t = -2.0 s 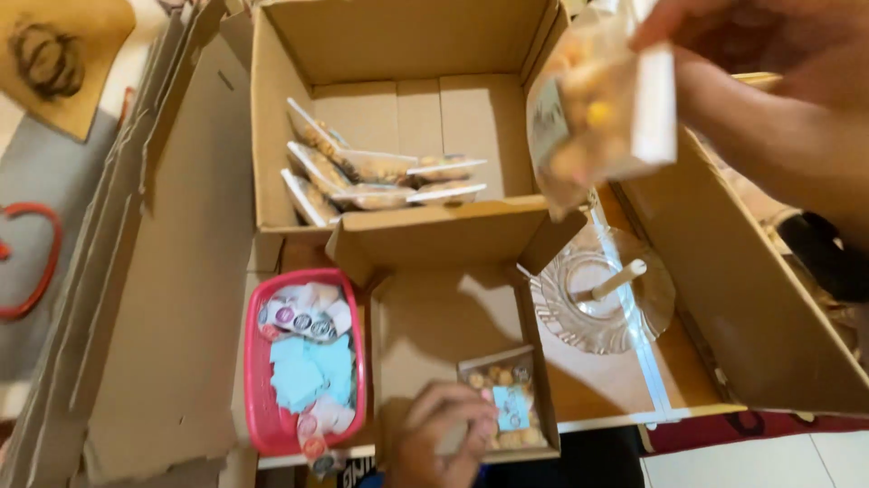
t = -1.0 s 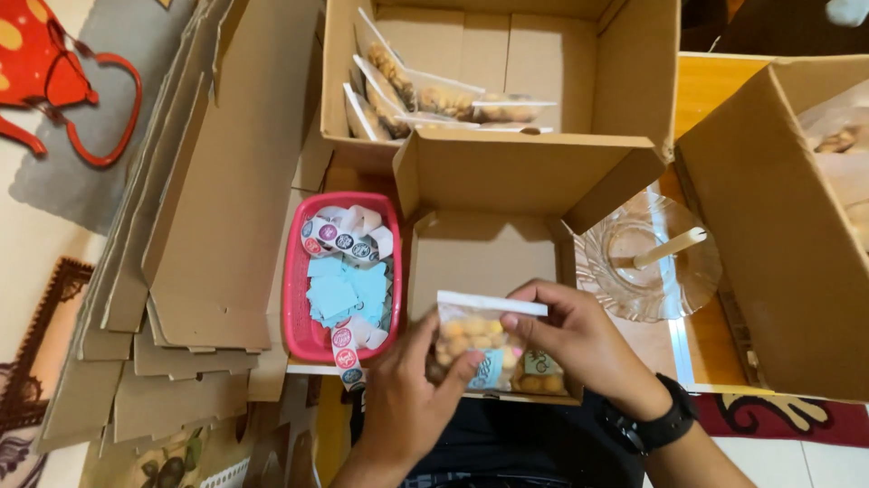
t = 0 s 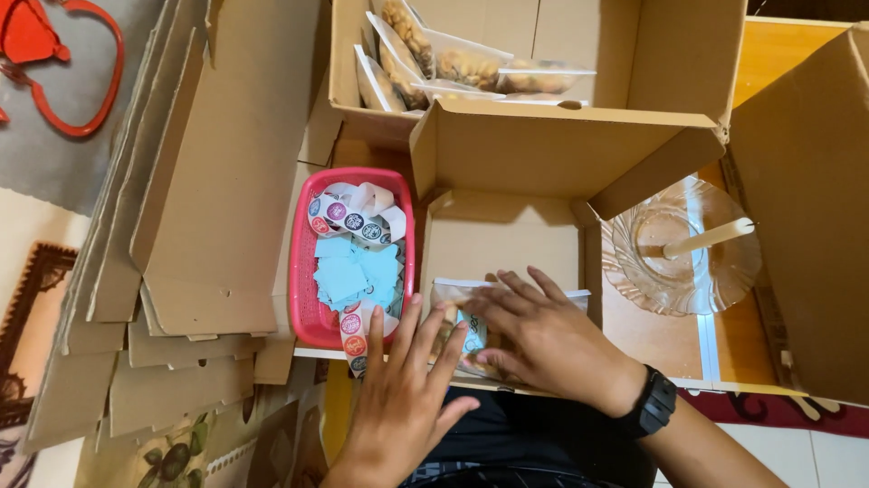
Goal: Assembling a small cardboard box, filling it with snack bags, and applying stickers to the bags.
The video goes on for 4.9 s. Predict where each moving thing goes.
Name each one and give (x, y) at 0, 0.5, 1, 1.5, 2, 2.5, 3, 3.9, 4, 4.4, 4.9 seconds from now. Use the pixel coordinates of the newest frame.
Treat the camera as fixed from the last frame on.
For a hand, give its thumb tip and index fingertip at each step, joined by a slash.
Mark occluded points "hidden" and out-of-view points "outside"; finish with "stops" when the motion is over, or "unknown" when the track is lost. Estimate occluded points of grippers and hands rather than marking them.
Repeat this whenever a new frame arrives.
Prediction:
strip of round stickers: (354, 336) (354, 336) (354, 336) (366, 336) (345, 354) (344, 352) (356, 344) stops
dark round sticker: (358, 366) (358, 366) (358, 366) (361, 383) (363, 401) (362, 399) (412, 398) (502, 396) (503, 387) (498, 353) (502, 305)
left hand: (476, 393)/(462, 326) (467, 389)/(460, 331) (366, 404)/(371, 397) (364, 391)/(355, 375) (356, 404)/(360, 394) (366, 404)/(367, 397) (361, 405)/(344, 379) (488, 405)/(489, 396) (491, 395)/(492, 385) (488, 357)/(490, 351) (477, 329)/(474, 303)
right hand: (480, 356)/(466, 302) (492, 356)/(471, 319) (469, 371)/(474, 364) (392, 401)/(398, 385) (365, 407)/(361, 386) (365, 409)/(359, 391) (413, 385)/(414, 370) (518, 396)/(512, 374) (522, 387)/(511, 368) (510, 357)/(506, 346) (512, 310)/(509, 307)

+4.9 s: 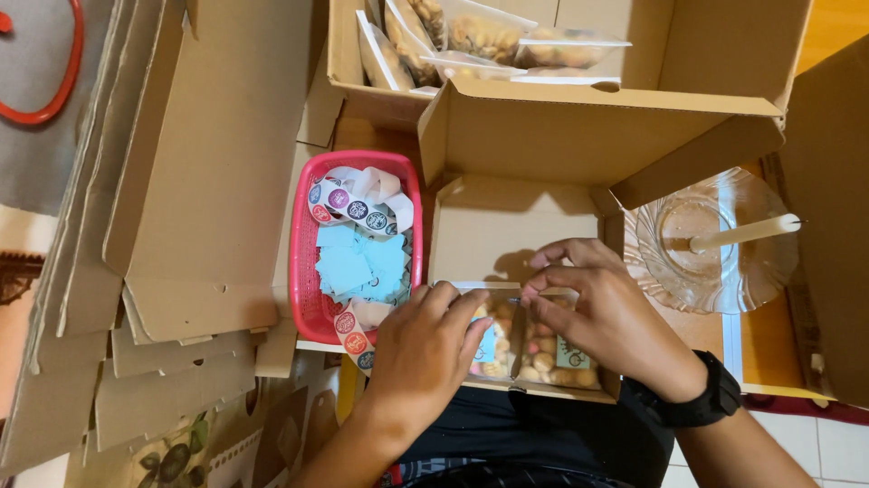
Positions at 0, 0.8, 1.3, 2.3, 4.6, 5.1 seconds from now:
dark round sticker: (516, 300) (499, 305) (498, 304) hidden (499, 309) (499, 309)
left hand: (489, 326)/(486, 297) (483, 340)/(482, 305) (483, 339)/(485, 309) (529, 357)/(503, 295) unknown
right hand: (527, 307)/(523, 303) (512, 300)/(510, 301) (508, 299)/(509, 298) (570, 328)/(551, 298) (655, 118)/(667, 105) (669, 111)/(687, 108)

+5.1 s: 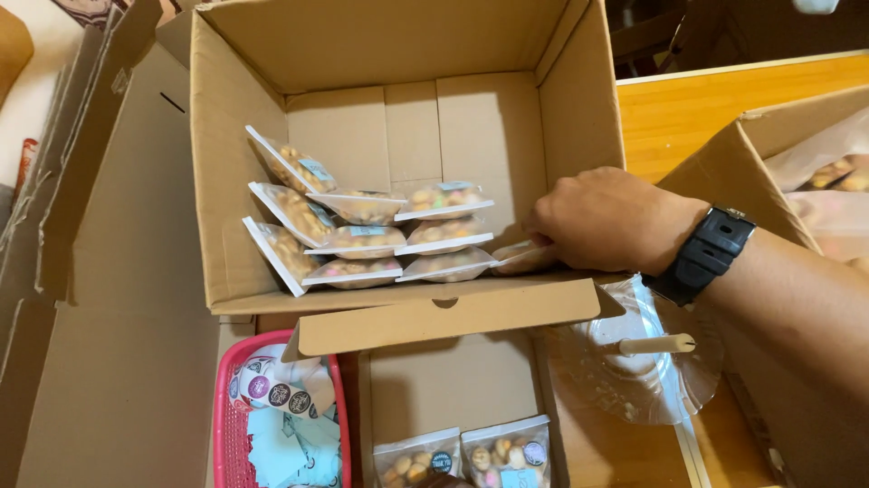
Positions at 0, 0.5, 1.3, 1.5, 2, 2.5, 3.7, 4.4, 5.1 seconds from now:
clear snack bag with blue label: (524, 255) (545, 228) outside outside (454, 423) (459, 397) (459, 395) (454, 402) (454, 402)
right hand: (545, 255)/(562, 246) (598, 189)/(613, 192) outside outside (493, 423)/(481, 378) (495, 407)/(484, 370) (496, 423)/(491, 412) outside outside

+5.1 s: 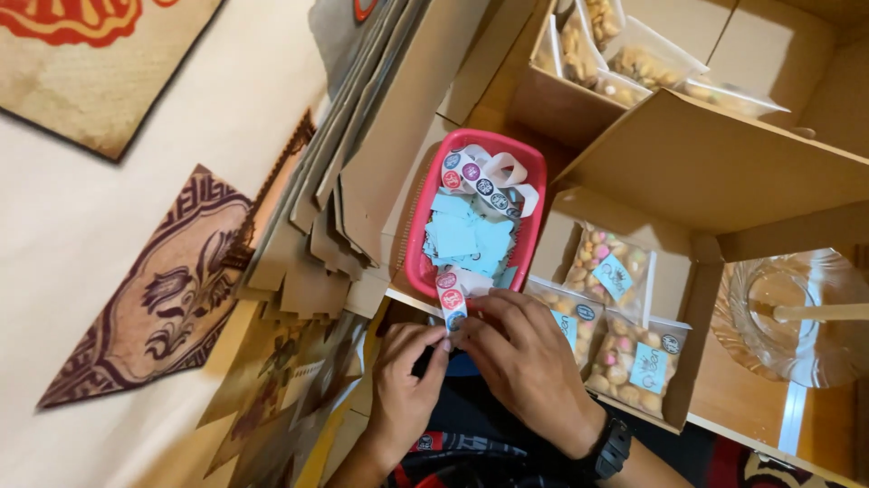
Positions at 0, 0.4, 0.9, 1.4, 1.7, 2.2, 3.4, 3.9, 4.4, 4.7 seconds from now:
blue round sticker: (456, 321) (457, 325) (501, 344) (548, 364) (579, 377) (596, 361) (643, 328) (630, 310) (626, 306) (624, 303)
left hand: (445, 343)/(447, 331) (447, 342)/(453, 329) (445, 343)/(448, 328) (506, 364)/(511, 371) (582, 376)/(581, 386) (597, 363)/(600, 357) (645, 322)/(639, 318) (630, 305)/(637, 293) (621, 295)/(637, 280) (621, 296)/(634, 280)
right hand: (460, 343)/(463, 322) (459, 341)/(459, 320) (484, 331)/(490, 310) (568, 373)/(579, 371) (607, 394)/(615, 397) (641, 374)/(641, 351) (684, 330)/(683, 318) (661, 318)/(661, 312) (661, 307)/(655, 306) (657, 303)/(650, 304)

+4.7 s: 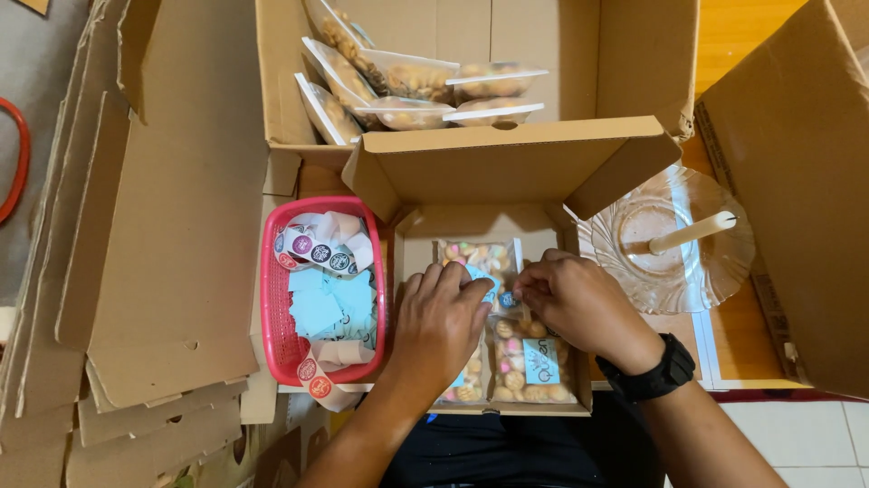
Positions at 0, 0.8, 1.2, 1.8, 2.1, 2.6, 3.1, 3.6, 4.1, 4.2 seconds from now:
blue round sticker: (508, 300) (508, 302) hidden hidden hidden (499, 332) stops
left hand: (485, 304)/(487, 286) (484, 306)/(487, 285) (483, 306)/(488, 283) (517, 335)/(501, 306) (519, 334)/(501, 302) (486, 335)/(485, 313) (406, 357)/(412, 350) (386, 280)/(327, 220) (389, 229)/(380, 213) (391, 228)/(384, 212)
right hand: (524, 295)/(522, 296) (518, 301)/(526, 302) (514, 300)/(523, 296) (525, 284)/(530, 284) (522, 289)/(529, 285) (541, 299)/(537, 289) (606, 364)/(596, 353) (606, 276)/(644, 216) (610, 218)/(610, 206) (602, 221)/(606, 208)

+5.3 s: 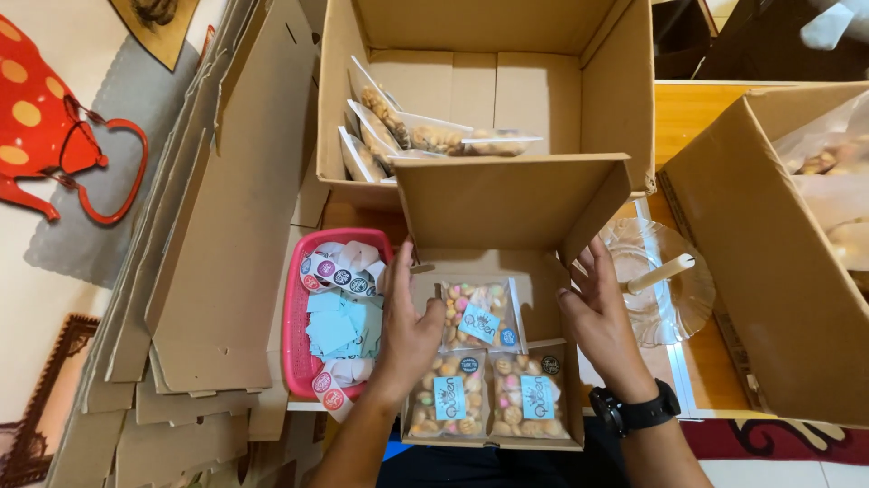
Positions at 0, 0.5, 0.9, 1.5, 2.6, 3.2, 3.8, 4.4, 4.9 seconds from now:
small cardboard box with lid: (496, 296) (491, 295) (489, 293) (496, 309) (508, 365) (520, 382) (541, 418) (533, 413) (526, 428)
left hand: (433, 309)/(402, 243) (439, 306)/(400, 244) (433, 287)/(393, 244) (402, 249)/(411, 247) (411, 306)/(416, 324) (422, 373)/(424, 301) (410, 386)/(434, 346) (398, 394)/(421, 338) (409, 444)/(415, 408)
right hand: (571, 302)/(593, 234) (561, 309)/(590, 245) (558, 279)/(572, 254) (566, 279)/(570, 267) (584, 317)/(580, 310) (602, 353)/(595, 308) (617, 373)/(599, 315) (612, 387)/(592, 323) (619, 408)/(604, 363)

